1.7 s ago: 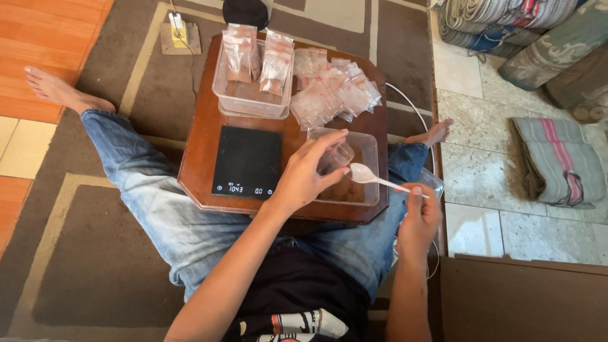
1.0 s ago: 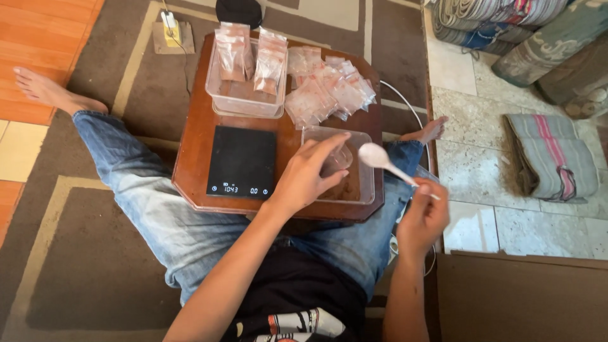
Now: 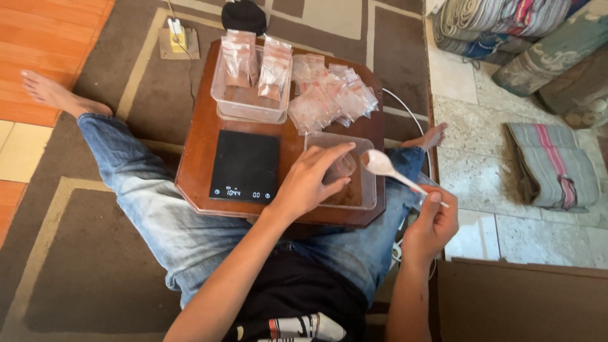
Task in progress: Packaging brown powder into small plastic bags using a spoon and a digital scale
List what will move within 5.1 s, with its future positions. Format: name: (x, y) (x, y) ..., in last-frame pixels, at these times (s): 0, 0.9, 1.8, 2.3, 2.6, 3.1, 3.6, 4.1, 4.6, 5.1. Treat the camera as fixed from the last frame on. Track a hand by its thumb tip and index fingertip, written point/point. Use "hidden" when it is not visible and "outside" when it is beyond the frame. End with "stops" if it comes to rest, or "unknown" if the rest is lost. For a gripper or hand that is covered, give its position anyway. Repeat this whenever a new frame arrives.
white plastic spoon: (399, 177) (345, 188) (401, 176) (358, 184) (344, 196) (404, 177) (393, 175) (349, 193) (412, 177) (377, 176)
small clear zip bag of brown powder: (341, 167) (328, 156) (345, 167) (327, 155) (323, 154) (337, 162) (336, 162) (323, 154) (340, 166) (330, 156)
left hand: (346, 182)/(352, 145) (340, 170)/(336, 129) (347, 182)/(357, 146) (340, 169)/(334, 126) (337, 165)/(327, 123) (344, 179)/(347, 139) (344, 178)/(346, 138) (336, 170)/(331, 128) (344, 182)/(351, 145) (340, 171)/(340, 128)
right hand: (436, 192)/(423, 190) (361, 188)/(355, 188) (434, 193)/(422, 190) (375, 188)/(369, 186) (364, 194)/(356, 193) (442, 191)/(430, 188) (419, 193)/(413, 188) (375, 190)/(366, 190) (449, 193)/(435, 189) (401, 190)/(393, 186)

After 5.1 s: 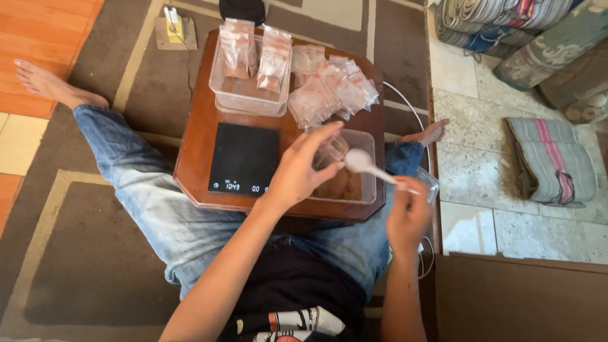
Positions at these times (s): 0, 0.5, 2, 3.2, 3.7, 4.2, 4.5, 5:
white plastic spoon: (378, 172) (347, 189) (351, 193) (386, 172) (346, 192) (400, 175) (391, 172) (357, 177)
small clear zip bag of brown powder: (332, 151) (322, 150) (316, 146) (333, 154) (321, 145) (336, 155) (343, 160) (326, 154)
left hand: (341, 166)/(342, 122) (335, 165)/(329, 123) (331, 158)/(319, 115) (347, 168)/(342, 124) (336, 155)/(321, 114) (345, 171)/(343, 127) (347, 177)/(352, 137) (341, 164)/(331, 121)
right hand: (402, 186)/(395, 182) (373, 184)/(364, 186) (377, 187)/(368, 188) (414, 183)/(402, 182) (370, 190)/(361, 190) (436, 186)/(424, 184) (421, 187)/(411, 184) (374, 182)/(368, 179)

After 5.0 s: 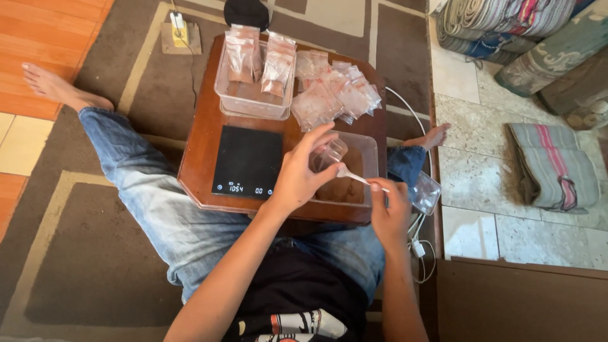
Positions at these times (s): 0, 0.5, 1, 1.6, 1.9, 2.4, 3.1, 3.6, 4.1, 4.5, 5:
white plastic spoon: (359, 179) (353, 193) (414, 174) (361, 180) (345, 191) (393, 178) (372, 182) (348, 192) (388, 181) (387, 180) (365, 187)
small clear zip bag of brown powder: (329, 155) (328, 155) (345, 163) (338, 156) (333, 153) (339, 162) (336, 159) (322, 155) (330, 160) (339, 170) (326, 164)
left hand: (343, 165)/(333, 122) (343, 166)/(333, 124) (349, 180)/(355, 142) (348, 172)/(349, 132) (345, 167)/(343, 127) (346, 176)/(350, 139) (343, 176)/(345, 135) (337, 162)/(321, 119) (341, 174)/(341, 136) (346, 180)/(355, 146) (333, 156)/(319, 117)
right hand: (375, 184)/(369, 181) (381, 191)/(370, 191) (446, 189)/(435, 186) (374, 184)/(369, 181) (363, 188)/(355, 188) (426, 189)/(415, 187) (392, 187)/(385, 183) (369, 189)/(361, 189) (421, 191)/(408, 188) (414, 193)/(406, 191) (384, 188)/(383, 186)

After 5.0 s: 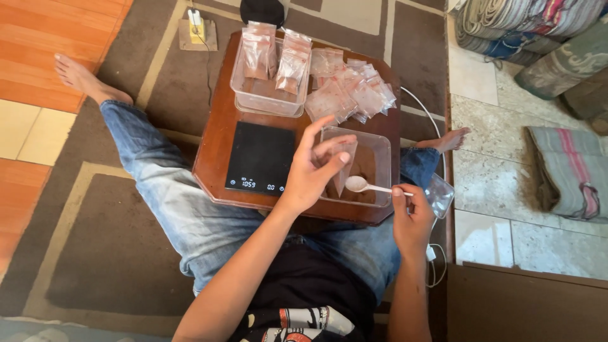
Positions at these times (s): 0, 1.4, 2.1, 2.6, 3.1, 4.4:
small clear zip bag of brown powder: (339, 163) (363, 195) (357, 210) (351, 219) (356, 226) (362, 230)
left hand: (346, 156)/(333, 117) (347, 208)/(347, 207) (350, 224)/(346, 210) (348, 227)/(344, 222) (344, 235)/(337, 236) (342, 246)/(345, 237)
right hand: (396, 189)/(395, 188) (357, 215)/(363, 198) (355, 212)/(356, 210) (357, 216)/(358, 210) (391, 253)/(365, 214) (379, 253)/(363, 202)

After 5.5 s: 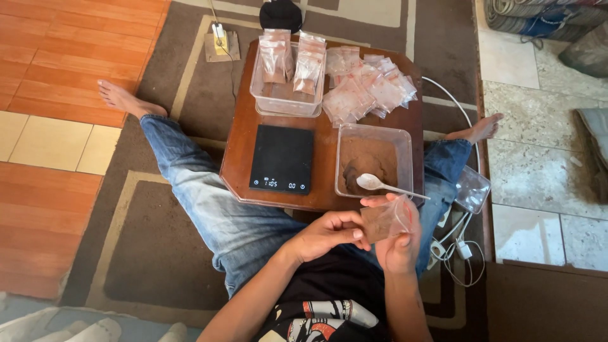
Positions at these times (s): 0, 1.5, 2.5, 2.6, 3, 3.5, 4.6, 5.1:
small clear zip bag of brown powder: (386, 220) (410, 165) (416, 166) (419, 165) (454, 163) (363, 201) (336, 201) (332, 203)
left hand: (364, 236)/(370, 233) (309, 218)/(318, 213) (309, 217)/(318, 213) (310, 217)/(319, 213) (309, 222)/(317, 216) (349, 214)/(354, 200) (338, 220)/(335, 211) (331, 225)/(327, 213)
right hand: (410, 234)/(392, 194) (397, 178)/(402, 155) (403, 176)/(408, 150) (404, 177)/(411, 150) (459, 168)/(467, 140) (378, 200)/(360, 177) (342, 217)/(344, 209) (336, 221)/(336, 212)

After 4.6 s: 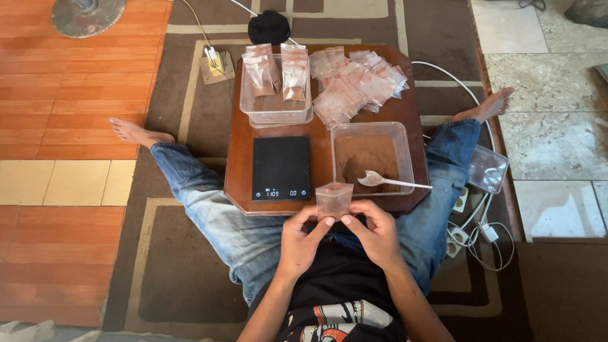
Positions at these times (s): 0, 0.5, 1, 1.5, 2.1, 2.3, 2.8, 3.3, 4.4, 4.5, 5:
small clear zip bag of brown powder: (333, 201) (329, 204) (299, 197) (257, 158) (256, 157) (256, 157) (255, 157) (262, 151) (335, 157) (338, 139) (343, 139)
left hand: (337, 220)/(333, 211) (330, 225)/(324, 215) (295, 203)/(292, 204) (255, 165)/(249, 166) (235, 168)/(229, 163) (233, 168)/(230, 165) (234, 166)/(236, 170) (242, 152)/(243, 151) (324, 127)/(333, 130) (320, 116)/(335, 101) (350, 135)/(342, 107)
right hand: (341, 217)/(342, 208) (335, 221)/(335, 212) (328, 232)/(324, 218) (333, 237)/(326, 229) (334, 226)/(328, 220) (336, 221)/(328, 222) (337, 220)/(330, 221) (335, 222)/(327, 221) (327, 167)/(324, 156) (333, 150)/(324, 139) (335, 147)/(334, 141)

